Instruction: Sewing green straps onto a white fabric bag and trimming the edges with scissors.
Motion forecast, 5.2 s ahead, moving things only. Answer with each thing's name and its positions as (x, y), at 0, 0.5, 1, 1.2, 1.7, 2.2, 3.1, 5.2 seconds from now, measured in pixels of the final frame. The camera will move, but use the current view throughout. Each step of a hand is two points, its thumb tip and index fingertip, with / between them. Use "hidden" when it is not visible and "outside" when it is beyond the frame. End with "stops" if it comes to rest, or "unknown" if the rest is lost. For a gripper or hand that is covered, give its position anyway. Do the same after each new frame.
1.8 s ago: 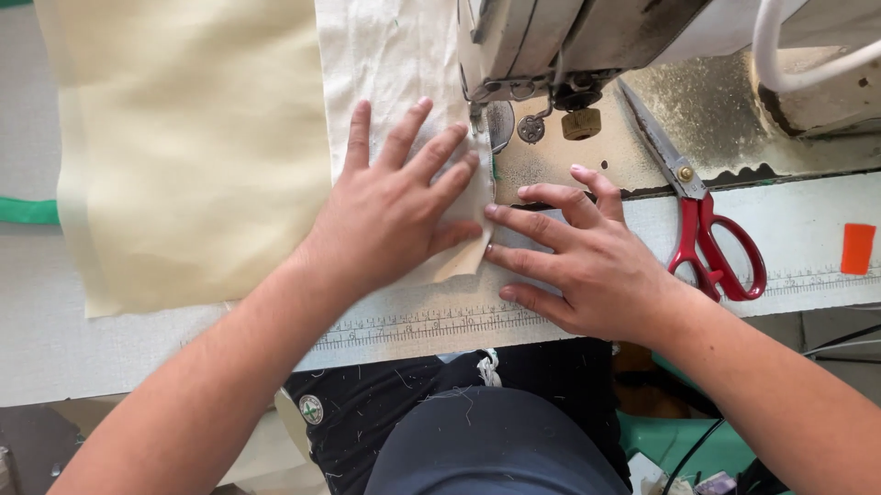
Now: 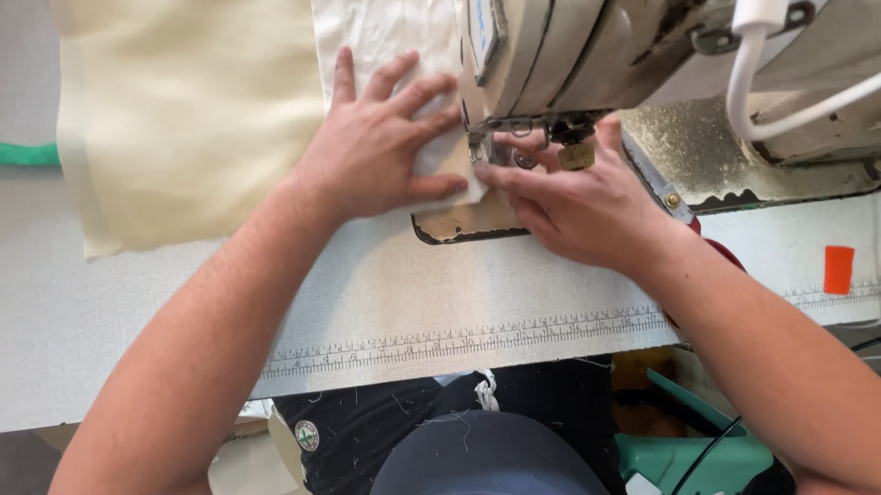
cream and white fabric bag with green straps: (248, 103) (241, 80) (194, 196) (318, 345) (330, 350) (332, 352) (312, 311) (203, 288)
left hand: (470, 188)/(464, 108) (464, 158)/(460, 78) (230, 294)/(153, 266) (206, 349)/(139, 271) (400, 313)/(368, 248) (459, 267)/(448, 261) (484, 264)/(468, 159) (371, 199)/(296, 105)

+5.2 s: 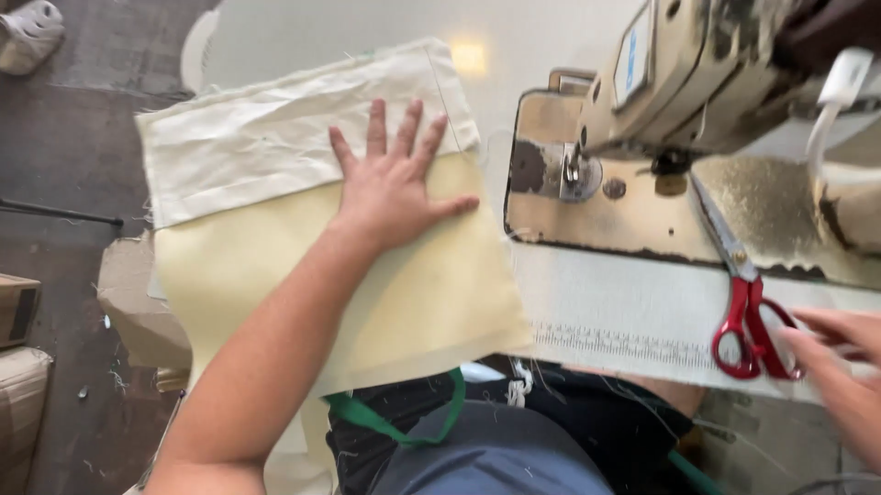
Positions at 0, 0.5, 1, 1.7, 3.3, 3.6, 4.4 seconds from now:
cream and white fabric bag with green straps: (330, 227) (319, 235) (319, 241) (326, 249) hidden (338, 271) (306, 233)
red-handled scissors: (742, 282) (753, 313) (598, 463) (577, 430) (541, 357) (538, 344) (523, 309)
left hand: (480, 190)/(439, 106) (493, 288)/(461, 191) (503, 313)/(466, 207) (493, 325)/(466, 214) unknown
right hand: (761, 331)/(773, 302) (771, 378)/(763, 351) outside (567, 492)/outside (528, 406)/(540, 415) (520, 392)/(548, 402) (498, 342)/(521, 361)

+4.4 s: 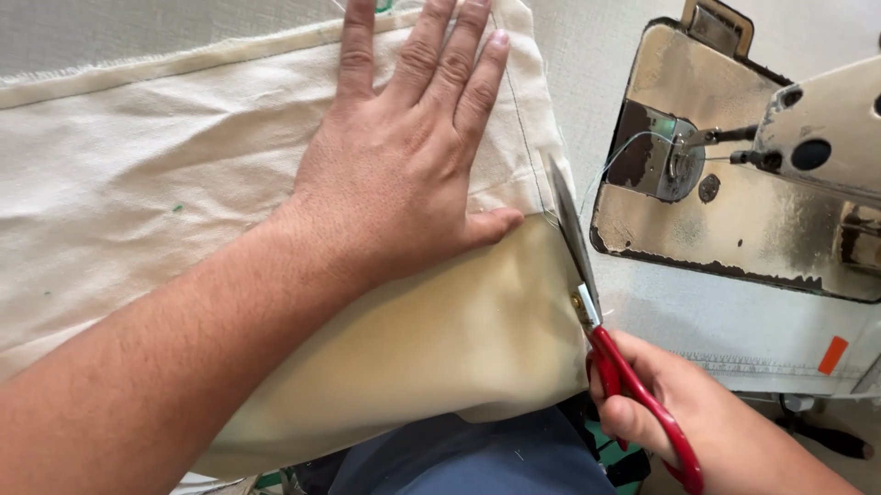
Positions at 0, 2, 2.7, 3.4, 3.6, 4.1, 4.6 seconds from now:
cream and white fabric bag with green straps: (282, 220) (247, 185) (296, 65) (304, 477) outside (261, 228) (322, 228)
red-handled scissors: (596, 330) (680, 350) (806, 220) stops
thin cream fabric offcut strip: hidden hidden (676, 332) (687, 280) stops
left hand: (529, 217)/(503, 31) (474, 111)/outside (475, 199)/(507, 16) outside outside outside (285, 249)/(157, 217)
right hand: (601, 399)/(593, 394) (672, 413)/(665, 394) (705, 177)/(675, 152) (544, 306)/(563, 214) (514, 348)/(427, 361) outside (390, 228)/(362, 70)

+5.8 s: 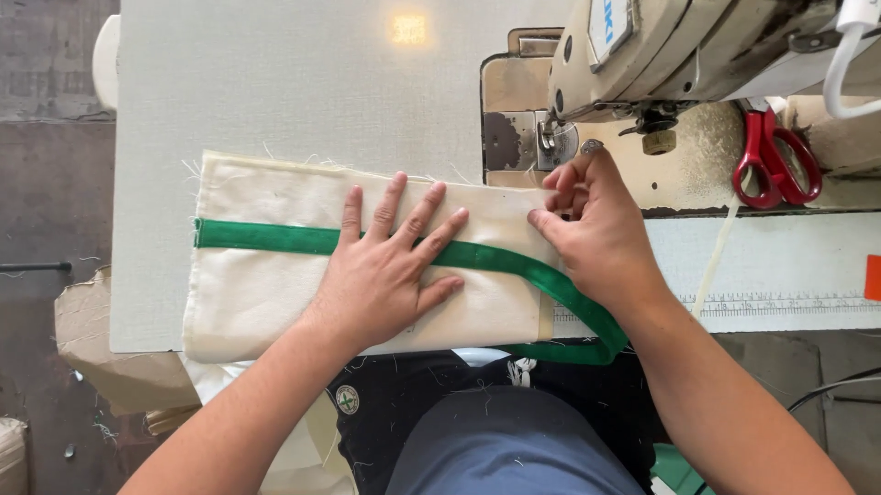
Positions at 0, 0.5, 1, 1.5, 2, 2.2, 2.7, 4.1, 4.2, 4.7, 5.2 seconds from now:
cream and white fabric bag with green straps: (374, 261) (374, 263) (389, 252) (395, 251) (392, 257) (395, 251) (397, 254) (403, 258) (401, 246) (393, 262) (397, 247)
left hand: (463, 284)/(463, 213) (465, 283)/(467, 209) (479, 248)/(469, 176) (481, 242)/(471, 170) (531, 243)/(535, 179) (530, 241)/(535, 174) (566, 254)/(552, 180) (283, 305)/(254, 256) (320, 293)/(286, 244) (539, 251)/(535, 195) (549, 267)/(538, 180)
right hand: (537, 215)/(566, 190) (539, 210)/(543, 199) (540, 202)/(546, 161) (542, 196)/(551, 156) (548, 181)/(555, 136) (586, 171)/(590, 135) (609, 417)/(608, 399) (542, 356)/(530, 336) (543, 357)/(530, 331) (542, 361)/(517, 378) (576, 353)/(581, 337)

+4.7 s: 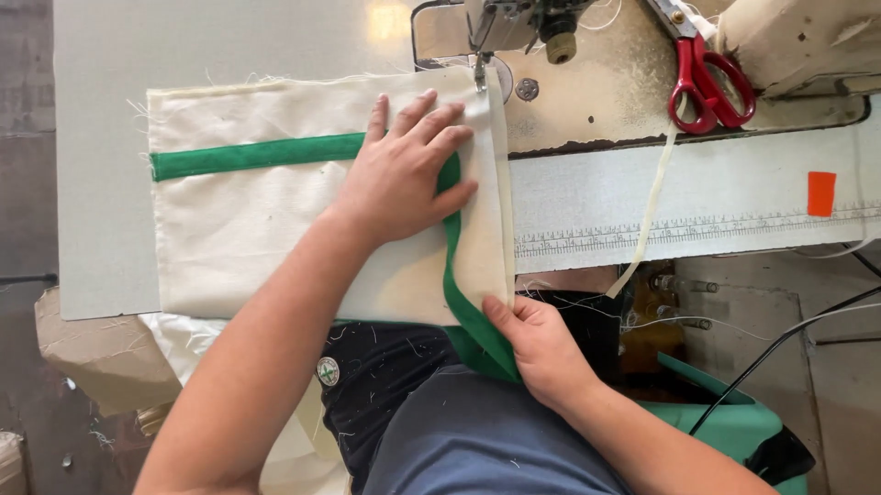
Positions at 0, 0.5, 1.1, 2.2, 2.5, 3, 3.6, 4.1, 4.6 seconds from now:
cream and white fabric bag with green straps: (330, 206) (329, 187) (322, 173) (335, 173) (337, 170) (331, 170) (326, 126) (322, 85) (316, 66)
left hand: (475, 186)/(468, 132) (485, 200)/(469, 116) (484, 145)/(466, 61) (380, 247)/(385, 238) (473, 317)/(494, 285) (497, 267)/(498, 200) (496, 231)/(484, 160) (492, 182)/(479, 110) (479, 144)/(470, 83)
right hand: (488, 297)/(468, 319) (512, 277)/(518, 263) (492, 209)/(495, 174) (486, 300)/(478, 288) (488, 310)/(474, 292) (487, 317)/(489, 322) (524, 252)/(496, 238) (522, 229)/(494, 222) (519, 195)/(485, 185)

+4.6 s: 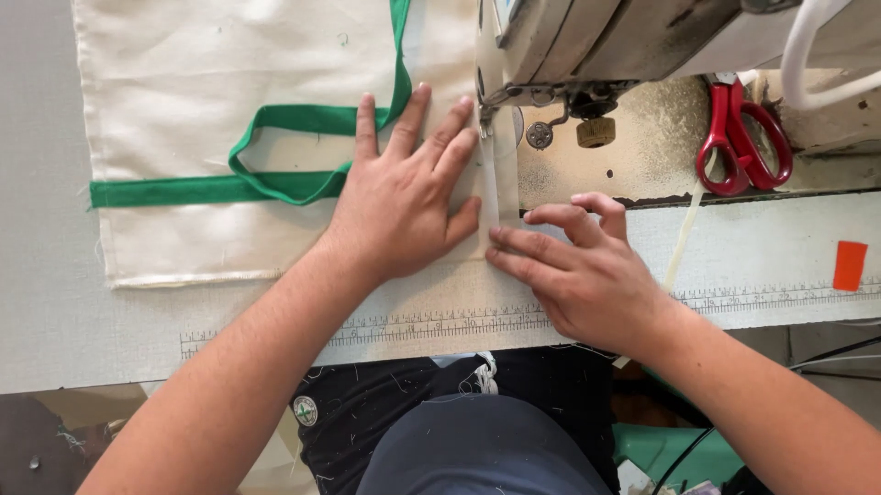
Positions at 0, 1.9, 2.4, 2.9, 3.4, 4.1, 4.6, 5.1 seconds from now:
cream and white fabric bag with green straps: (289, 110) outside outside (73, 27) (111, 215) (118, 259) (106, 272) (145, 284)
red-handled scissors: (735, 127) (735, 127) (735, 127) (735, 127) (733, 132) (451, 386) (578, 409) (502, 390)
left hand: (481, 203)/(474, 128) (474, 46)/outside (468, 41)/outside (279, 2)/outside (352, 234)/(305, 147) (346, 277)/(281, 186) (385, 297)/(325, 202) (414, 330)/(347, 233)

